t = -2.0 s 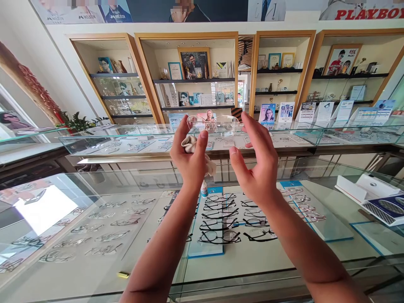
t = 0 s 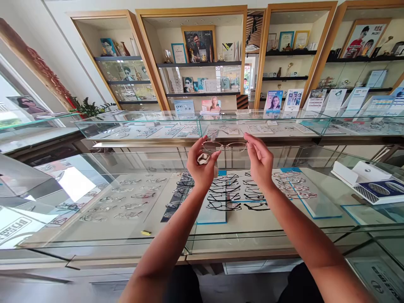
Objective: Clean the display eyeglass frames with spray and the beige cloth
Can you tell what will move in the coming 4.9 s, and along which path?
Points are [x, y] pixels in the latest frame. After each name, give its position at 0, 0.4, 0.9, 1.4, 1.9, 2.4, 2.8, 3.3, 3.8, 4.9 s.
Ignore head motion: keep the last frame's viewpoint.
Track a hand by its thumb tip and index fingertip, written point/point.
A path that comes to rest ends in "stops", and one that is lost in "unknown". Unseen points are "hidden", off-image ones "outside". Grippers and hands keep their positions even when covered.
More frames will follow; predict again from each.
pale pink thin-rimmed eyeglasses: [225, 147] [226, 154] [225, 156] [227, 156] [230, 158] [238, 169] [242, 159] [239, 156] [230, 159] [190, 200]
beige cleaning cloth: [204, 158] [209, 167] [211, 167] [213, 164] [214, 165] [221, 167] [218, 169] [234, 185] stops
left hand: [218, 150]/[203, 139] [225, 160]/[210, 151] [227, 161]/[212, 151] [225, 160]/[217, 150] [227, 162]/[221, 149] [235, 168]/[231, 152] [224, 163]/[221, 150] [231, 162]/[229, 164] [230, 162]/[226, 166] [185, 196]/[188, 198]
right hand: [248, 146]/[243, 137] [249, 153]/[243, 148] [248, 151]/[242, 152] [247, 152]/[243, 150] [250, 149]/[244, 153] [240, 166]/[243, 170] [241, 157]/[245, 161] [240, 156]/[242, 161] [241, 160]/[241, 165] [243, 160]/[251, 171]

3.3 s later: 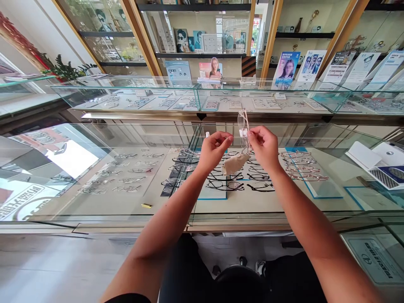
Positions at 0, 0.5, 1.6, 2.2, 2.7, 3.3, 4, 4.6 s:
pale pink thin-rimmed eyeglasses: [244, 130] [233, 135] [187, 177] hidden hidden hidden hidden hidden
dark thin-rimmed eyeglasses: hidden hidden hidden [193, 159] [193, 159] [208, 136] [236, 139] [236, 139]
left hand: [233, 138]/[232, 140] [233, 138]/[228, 143] [181, 173]/[185, 175] [181, 168]/[185, 168] [185, 166]/[188, 166] [205, 140]/[202, 140] [235, 139]/[231, 143] [235, 139]/[232, 142]
right hand: [246, 130]/[247, 137] [247, 135]/[246, 142] [248, 136]/[256, 149] [249, 135]/[253, 148] [247, 135]/[250, 147] [252, 131]/[252, 143] [251, 131]/[245, 140] [247, 140]/[246, 136]

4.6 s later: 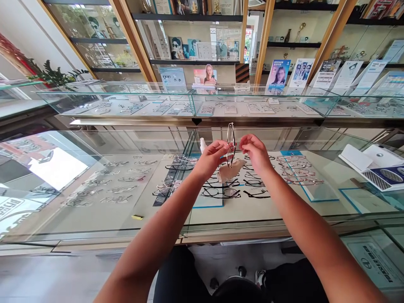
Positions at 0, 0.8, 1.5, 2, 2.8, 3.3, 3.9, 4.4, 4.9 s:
dark thin-rimmed eyeglasses: [231, 145] [232, 146] [233, 145] [228, 139] [231, 140] [232, 142] [233, 142] [217, 135] [210, 134]
left hand: [231, 145]/[227, 148] [232, 147]/[229, 149] [230, 147]/[228, 148] [224, 141]/[221, 145] [227, 143]/[224, 146] [232, 148]/[229, 150] [233, 149]/[229, 151] [221, 140]/[218, 143] [212, 135]/[208, 140]
right hand: [243, 145]/[242, 141] [233, 150]/[235, 152] [235, 149]/[237, 151] [255, 134]/[254, 136] [241, 140]/[240, 139] [236, 146]/[241, 125] [240, 147]/[241, 125] [245, 146]/[244, 131] [241, 147]/[241, 140]

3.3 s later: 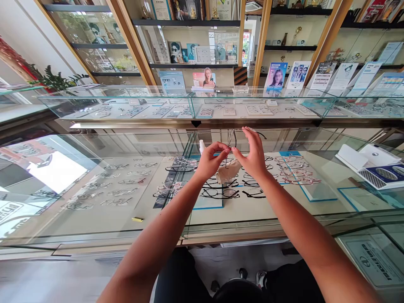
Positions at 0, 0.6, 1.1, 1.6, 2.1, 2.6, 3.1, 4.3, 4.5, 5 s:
dark thin-rimmed eyeglasses: [231, 143] [232, 144] [216, 137] [209, 135] [224, 142] [231, 145] [235, 143] [239, 141] stops
left hand: [231, 149]/[228, 151] [232, 150]/[228, 153] [220, 141]/[217, 144] [211, 137]/[208, 142] [224, 144]/[221, 147] [231, 150]/[228, 151] [210, 140]/[208, 144] [201, 141]/[195, 137] [206, 149]/[198, 142] [207, 152]/[203, 148]
right hand: [234, 148]/[240, 127] [239, 148]/[240, 126] [243, 147]/[242, 132] [240, 148]/[240, 141] [229, 152]/[228, 142] [225, 155]/[224, 152] [231, 150]/[225, 148] [234, 148]/[229, 146] stops

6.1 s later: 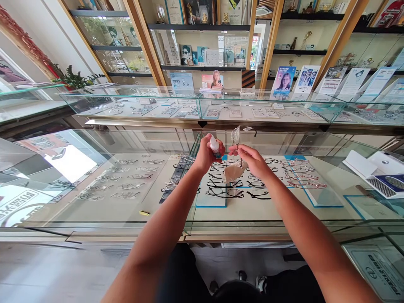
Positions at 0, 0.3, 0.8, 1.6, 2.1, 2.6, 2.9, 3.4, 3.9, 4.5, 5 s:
dark thin-rimmed eyeglasses: [238, 146] [234, 148] [239, 145] [243, 142] [243, 141] [245, 140] [249, 137] [252, 136] [248, 139] [250, 137] [253, 136]
beige cleaning cloth: [234, 173] [234, 173] [234, 173] [234, 173] [234, 173] [234, 173] [238, 167] [231, 154] [225, 155] [232, 159] [238, 160]
left hand: [210, 130]/[218, 149] [221, 138]/[223, 151] [224, 139]/[224, 154] [221, 145]/[216, 146] [210, 152]/[210, 149] [213, 147]/[209, 138] [239, 173]/[236, 165] [227, 153]/[227, 146] [221, 144]/[225, 140] [235, 149]/[234, 149] [236, 148]/[233, 156]
right hand: [237, 148]/[227, 151] [234, 151]/[223, 155] [238, 146]/[228, 148] [243, 142]/[233, 144] [243, 142]/[233, 145] [245, 140]/[235, 142] [250, 136]/[240, 139] [254, 135]/[244, 136] [250, 139]/[241, 140] [252, 137]/[244, 138] [255, 135]/[247, 136]

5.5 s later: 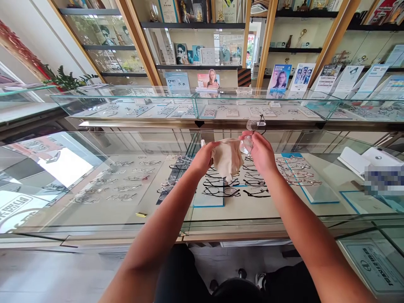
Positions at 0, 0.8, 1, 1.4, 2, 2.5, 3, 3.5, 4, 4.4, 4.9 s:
dark thin-rimmed eyeglasses: [250, 134] [237, 143] [234, 144] [235, 143] [233, 146] [230, 150] [228, 151] [228, 151] [228, 151] [227, 151] [225, 154]
beige cleaning cloth: [228, 157] [222, 145] [222, 144] [224, 144] [224, 143] [223, 145] [223, 145] [226, 144] [228, 144] [229, 142] [229, 146]
right hand: [252, 133]/[244, 135] [239, 143]/[232, 152] [236, 146]/[229, 154] [237, 145]/[230, 153] [234, 149]/[228, 159] [231, 153]/[226, 163] [229, 156]/[224, 165] [230, 156]/[226, 166] [231, 155]/[226, 165] [229, 156]/[226, 167] [228, 160]/[225, 170]

